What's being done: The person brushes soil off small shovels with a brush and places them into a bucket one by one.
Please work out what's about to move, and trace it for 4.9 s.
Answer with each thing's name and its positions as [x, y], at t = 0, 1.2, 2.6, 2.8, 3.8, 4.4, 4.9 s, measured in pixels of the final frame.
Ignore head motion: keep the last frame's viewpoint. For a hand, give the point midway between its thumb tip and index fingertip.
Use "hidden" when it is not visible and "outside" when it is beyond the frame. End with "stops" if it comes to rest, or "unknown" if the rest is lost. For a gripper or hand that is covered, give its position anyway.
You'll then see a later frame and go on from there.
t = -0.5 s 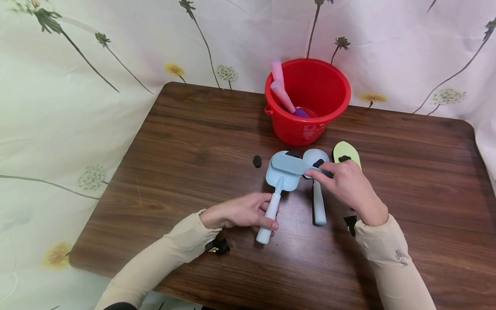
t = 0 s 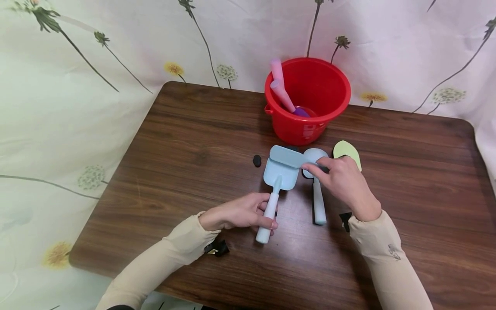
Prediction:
blue-gray brush: [299, 161] [299, 169] [317, 155] [308, 167] [314, 156] [303, 175] [303, 172]
right hand: [302, 174] [302, 182] [321, 170] [312, 178] [318, 174] [310, 186] [311, 184]

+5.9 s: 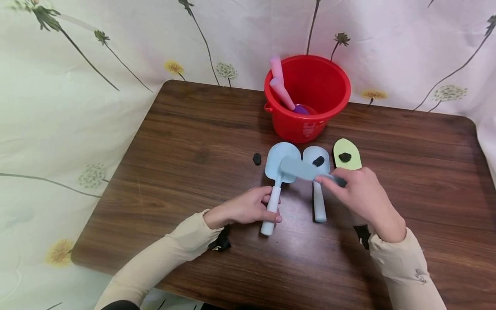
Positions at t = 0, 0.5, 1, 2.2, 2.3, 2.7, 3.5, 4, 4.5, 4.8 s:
blue-gray brush: [307, 171] [317, 161] [304, 173] [300, 179] [300, 178] [313, 159] [305, 172] [315, 155] [299, 177] [302, 169]
light blue shovel with pale handle: [278, 183] [280, 182] [284, 183] [284, 186] [285, 184] [288, 185] [287, 185] stops
right hand: [313, 182] [321, 173] [309, 183] [305, 190] [305, 189] [317, 172] [309, 186] [318, 172] [308, 190] [306, 183]

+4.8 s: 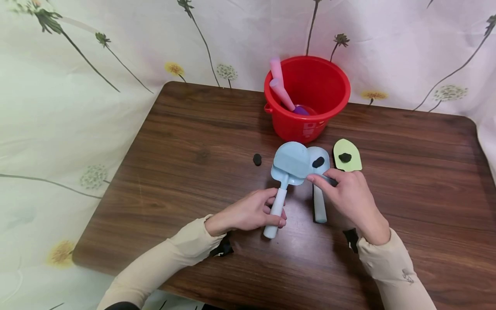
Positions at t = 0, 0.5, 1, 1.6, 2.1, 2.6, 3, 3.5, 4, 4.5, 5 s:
blue-gray brush: [302, 170] [312, 157] [302, 176] [315, 159] [329, 155] [333, 155] [329, 156] [306, 172] [299, 179] [304, 172] [308, 160]
light blue shovel with pale handle: [284, 184] [286, 185] [283, 185] [286, 188] [281, 186] [275, 183] [268, 176] [273, 172] [278, 179] stops
left hand: [275, 216] [275, 217] [273, 216] [273, 220] [268, 218] [264, 209] [263, 201] [266, 195] [272, 201] [270, 208] [267, 208]
right hand: [306, 183] [311, 174] [307, 189] [318, 172] [330, 174] [332, 172] [330, 174] [309, 185] [302, 189] [307, 182] [312, 176]

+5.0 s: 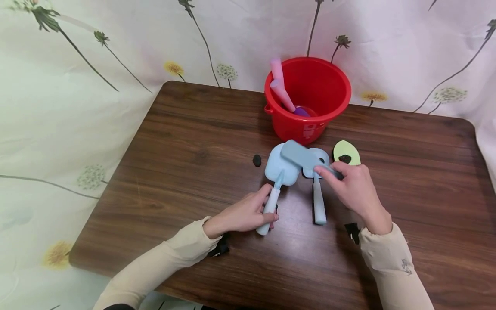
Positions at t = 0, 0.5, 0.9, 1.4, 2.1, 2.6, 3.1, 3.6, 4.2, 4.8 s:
blue-gray brush: [308, 161] [292, 184] [303, 164] [306, 165] [297, 177] [319, 154] [292, 184] [302, 168] [318, 158] [295, 182]
left hand: [267, 210] [273, 211] [271, 214] [273, 216] [273, 213] [271, 216] [273, 213] [272, 218] [267, 219] [271, 219]
right hand: [313, 178] [297, 193] [312, 181] [311, 183] [305, 191] [323, 173] [303, 196] [309, 185] [321, 179] [302, 196]

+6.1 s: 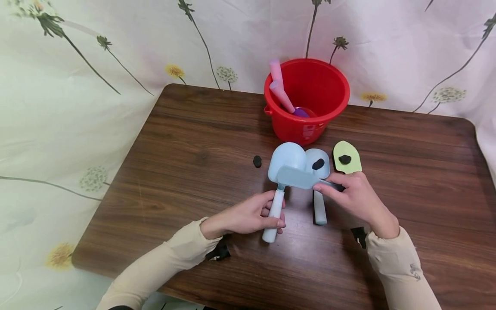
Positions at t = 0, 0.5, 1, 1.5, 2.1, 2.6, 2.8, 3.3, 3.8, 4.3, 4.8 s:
blue-gray brush: [307, 181] [319, 167] [304, 183] [311, 179] [325, 166] [340, 158] [347, 158] [353, 156] [358, 155] stops
light blue shovel with pale handle: [281, 188] [282, 191] [281, 190] [283, 194] [285, 197] [288, 194] [292, 183] [292, 141] [294, 122] [297, 116] [299, 118]
left hand: [273, 218] [269, 223] [271, 219] [269, 224] [266, 227] [270, 219] [270, 207] [273, 162] [275, 143] [275, 134] [276, 131]
right hand: [306, 189] [318, 180] [309, 193] [313, 191] [327, 182] [341, 176] [344, 175] [354, 173] [360, 172] stops

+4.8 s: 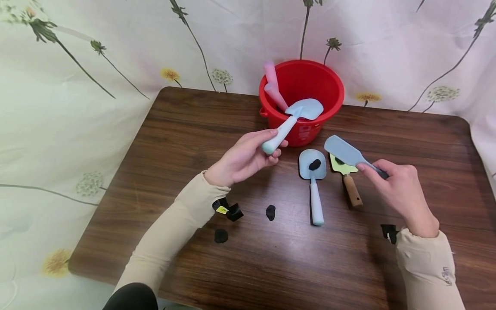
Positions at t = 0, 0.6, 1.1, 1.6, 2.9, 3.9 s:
smaller light blue shovel: [313, 182] [313, 182] [313, 182] [313, 182] [315, 184] [304, 198]
left hand: [270, 132] [274, 129] [285, 177] [296, 208] [299, 212] [293, 225]

